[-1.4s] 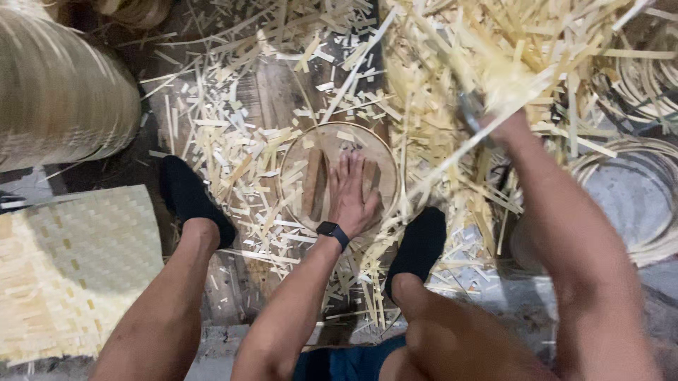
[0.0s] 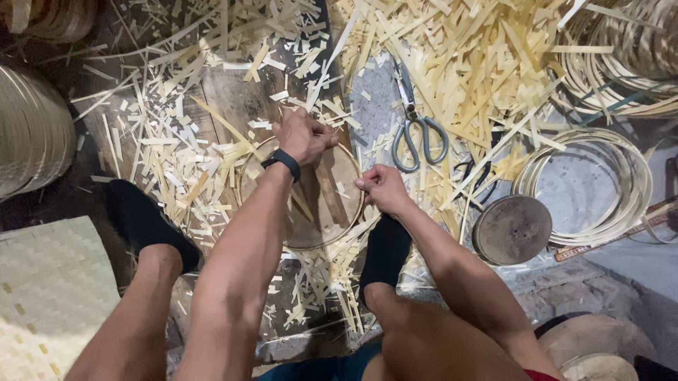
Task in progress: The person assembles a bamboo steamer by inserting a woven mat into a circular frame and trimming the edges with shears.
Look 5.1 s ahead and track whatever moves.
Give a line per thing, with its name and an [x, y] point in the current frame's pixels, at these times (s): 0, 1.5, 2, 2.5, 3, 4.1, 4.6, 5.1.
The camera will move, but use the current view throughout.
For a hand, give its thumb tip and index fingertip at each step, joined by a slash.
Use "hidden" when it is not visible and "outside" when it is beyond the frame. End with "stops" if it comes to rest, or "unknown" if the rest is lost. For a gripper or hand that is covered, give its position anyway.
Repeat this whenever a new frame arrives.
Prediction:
round wooden mold with two battens: [303, 193] [309, 178] [303, 171] [311, 155] [358, 168] hidden [300, 143] [300, 143]
round woven bamboo tray: [301, 190] [308, 179] [302, 172] [294, 144] [321, 144] [304, 153] [312, 108] hidden
left hand: [338, 142]/[327, 138] [272, 217]/[273, 227] [287, 224]/[293, 227] [257, 210]/[249, 182] [289, 160]/[287, 136] [267, 128]/[251, 109] [279, 190]/[293, 168] unknown
right hand: [356, 181]/[362, 182] [356, 202]/[355, 208] [353, 198]/[351, 196] [339, 191]/[333, 177] [367, 197]/[358, 181] [375, 212]/[375, 208] [373, 207]/[372, 202] [372, 196]/[370, 190]

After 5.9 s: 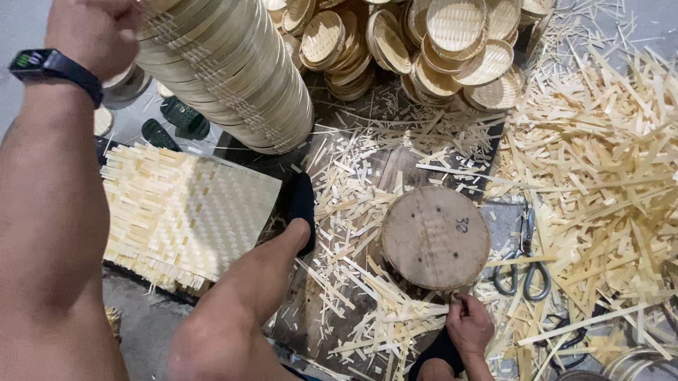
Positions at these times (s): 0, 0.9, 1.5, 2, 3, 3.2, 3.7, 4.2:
square woven bamboo mat: [185, 217] [185, 217] [189, 195] [426, 254] [432, 246] [433, 243] [436, 240] [438, 239]
left hand: [125, 17]/[134, 20] [250, 174]/[220, 135] [215, 206]/[218, 209] [400, 299]/[421, 285] [381, 233]/[373, 226] [397, 246]/[382, 234] [403, 296]/[404, 299] [392, 288]/[392, 287]
right hand: [458, 301]/[458, 296] [458, 303]/[460, 299] [461, 297]/[462, 292] [499, 287]/[486, 284] [474, 279]/[475, 278] [472, 278]/[473, 280] [474, 278]/[475, 278] [480, 276]/[487, 277]

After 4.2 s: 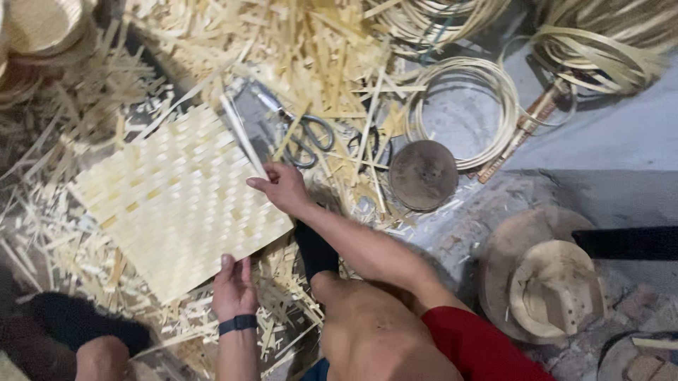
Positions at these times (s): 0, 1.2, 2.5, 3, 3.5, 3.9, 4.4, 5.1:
thin bamboo hoop: [462, 112] [454, 120] [160, 239] [158, 263] [163, 244] [133, 229] [167, 251] [190, 241]
left hand: [226, 260]/[227, 258] [291, 280]/[287, 275] [50, 240]/[73, 258] [65, 222]/[75, 257] [73, 242]/[99, 257] [54, 248]/[80, 256] [56, 230]/[93, 242] [108, 240]/[130, 254]
right hand: [258, 178]/[265, 169] [424, 179]/[426, 178] [208, 105]/[247, 137] [206, 147]/[254, 161] [197, 129]/[228, 156] [220, 126]/[231, 162] [228, 126]/[267, 151] [224, 129]/[257, 147]

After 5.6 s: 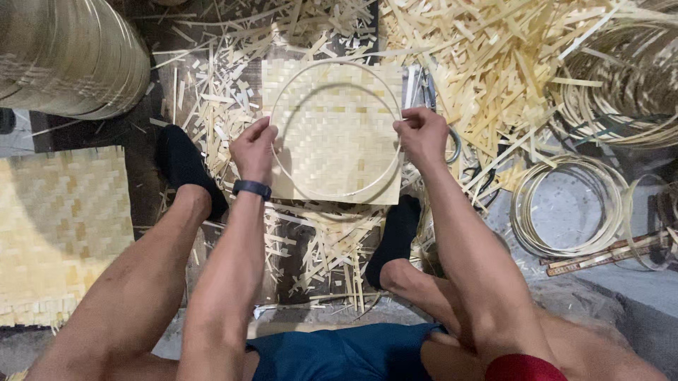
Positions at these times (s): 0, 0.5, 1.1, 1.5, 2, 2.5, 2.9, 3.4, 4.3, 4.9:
square woven bamboo mat: [333, 131] [333, 131] [333, 131] [333, 131] [333, 131] [333, 131] [355, 153] [354, 154] [345, 166] [342, 180]
thin bamboo hoop: [336, 129] [332, 132] [337, 144] [344, 147] [346, 145] [346, 145] [356, 160] [353, 162] [347, 169] [343, 179]
left hand: [272, 126]/[268, 117] [273, 130]/[267, 127] [280, 138]/[272, 136] [291, 133]/[283, 130] [296, 134]/[289, 134] [304, 122]/[293, 112] [356, 92]/[358, 87] [354, 96]/[356, 97] [355, 104]/[350, 107] [347, 110]/[337, 122]
right hand: [395, 126]/[402, 118] [391, 130]/[394, 125] [395, 140]/[398, 141] [406, 141]/[410, 139] [409, 145]/[414, 142] [381, 159]/[402, 134] [328, 220]/[326, 185] [324, 218]/[324, 186] [351, 141]/[364, 125] [371, 115]/[370, 132]

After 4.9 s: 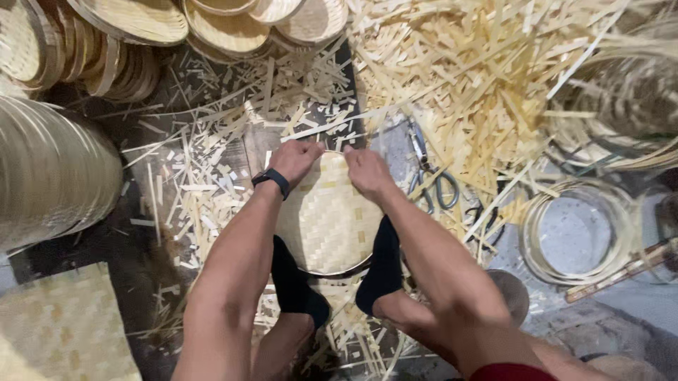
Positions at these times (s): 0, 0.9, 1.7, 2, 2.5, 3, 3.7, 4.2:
large metal shears: [426, 171] [426, 171] [426, 171] [426, 171] [408, 177] [424, 205] [377, 206] [374, 199]
round wooden mold with two battens: [331, 275] [331, 275] [328, 210] [335, 208] [319, 213] [316, 223] [309, 220] [307, 223]
square woven bamboo mat: [328, 214] [310, 189] [317, 195] [325, 201] [318, 209] [315, 216] [308, 216] [307, 220]
thin bamboo hoop: [328, 214] [311, 192] [317, 196] [327, 202] [318, 210] [315, 218] [308, 216] [307, 220]
left hand: [320, 145]/[313, 156] [221, 190]/[225, 199] [245, 191]/[252, 191] [226, 194]/[248, 195] [350, 197]/[301, 184] [352, 222]/[290, 184] [343, 221]/[284, 184] [343, 229]/[291, 186]
right hand: [346, 148]/[349, 162] [423, 145]/[426, 143] [375, 201]/[378, 195] [405, 184]/[386, 181] [409, 205]/[427, 189] [422, 230]/[428, 226] [382, 218]/[397, 209] [389, 205]/[399, 198]

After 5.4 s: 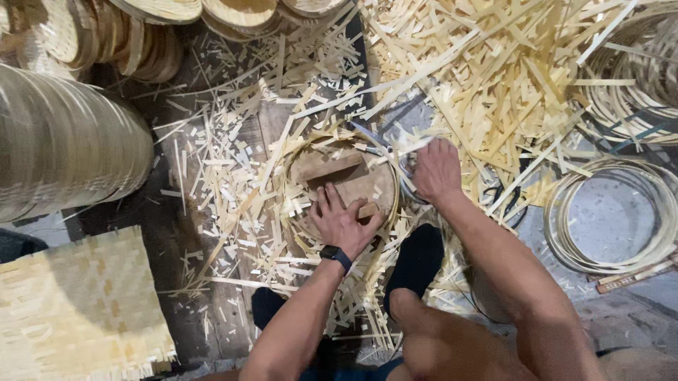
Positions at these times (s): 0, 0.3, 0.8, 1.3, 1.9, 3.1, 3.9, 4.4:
large metal shears: [394, 155] [421, 166] [424, 169] [419, 160] [391, 155] [410, 164] [396, 157] [396, 152]
left hand: [381, 214]/[364, 200] [374, 226]/[360, 208] [370, 183]/[323, 179] [379, 189]/[330, 167] [381, 206]/[344, 168] [359, 231]/[375, 198] [352, 240]/[361, 226] [367, 183]/[317, 169]
right hand: [410, 167]/[429, 156] [426, 165]/[441, 155] [424, 180]/[440, 166] [426, 173]/[437, 165] [412, 168]/[426, 165] [421, 173]/[433, 161] [414, 168]/[427, 160] [418, 165]/[427, 161]

